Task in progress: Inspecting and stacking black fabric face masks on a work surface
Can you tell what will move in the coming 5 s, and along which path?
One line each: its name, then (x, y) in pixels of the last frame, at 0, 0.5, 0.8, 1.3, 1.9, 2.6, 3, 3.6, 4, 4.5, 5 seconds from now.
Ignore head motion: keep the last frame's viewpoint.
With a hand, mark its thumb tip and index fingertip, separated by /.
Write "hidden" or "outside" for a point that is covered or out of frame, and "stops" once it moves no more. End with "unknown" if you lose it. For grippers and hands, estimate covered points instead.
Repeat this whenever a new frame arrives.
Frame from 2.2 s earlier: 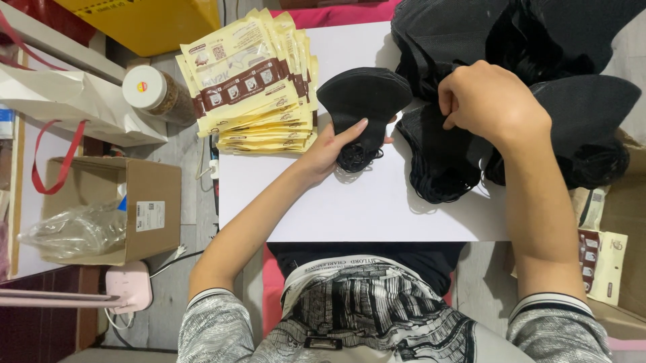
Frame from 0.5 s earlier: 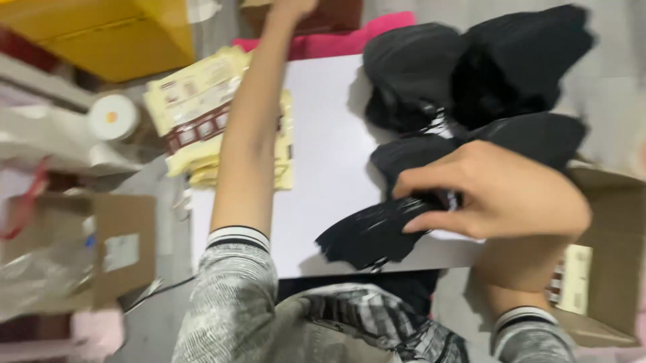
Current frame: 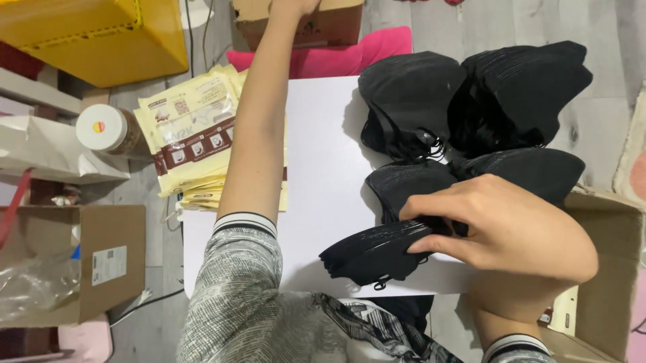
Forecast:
stack of black face masks: (378, 252) (404, 237) (396, 218) (374, 210) (368, 207) (382, 188) (382, 186) (375, 172) stops
right hand: (412, 252)/(410, 229) (437, 238)/(436, 215) (427, 219)/(431, 198) (395, 211)/(414, 194) (388, 204)/(404, 194) (412, 183)/(425, 178) (413, 182)/(432, 175) (452, 181)/(465, 178) (467, 181)/(466, 166) (465, 184)/(467, 162) (464, 183)/(461, 164)

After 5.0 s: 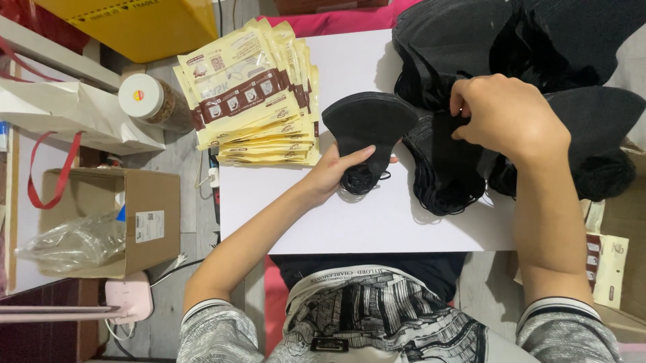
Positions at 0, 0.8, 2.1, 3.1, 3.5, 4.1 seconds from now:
right hand: (464, 138)/(460, 117) (460, 140)/(463, 124) (463, 141)/(461, 123) (466, 138)/(468, 129) stops

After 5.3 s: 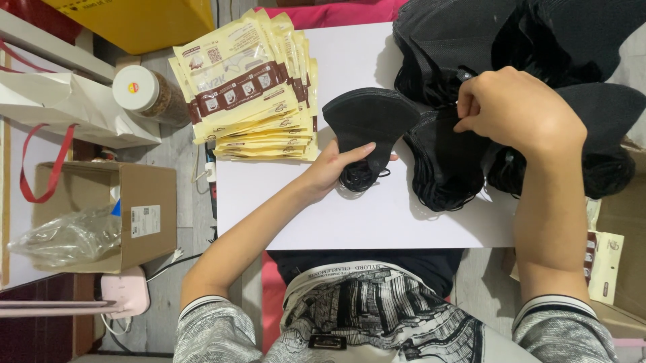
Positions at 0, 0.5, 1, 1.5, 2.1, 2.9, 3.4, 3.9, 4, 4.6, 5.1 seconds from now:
single black face mask: (448, 148) (448, 148) (450, 151) (454, 143) (450, 133) (446, 124) stops
right hand: (464, 130)/(469, 125) (466, 128)/(465, 125) (460, 133)/(466, 128) (457, 115)/(453, 108) (446, 100)/(456, 95) (449, 87)/(457, 91) stops

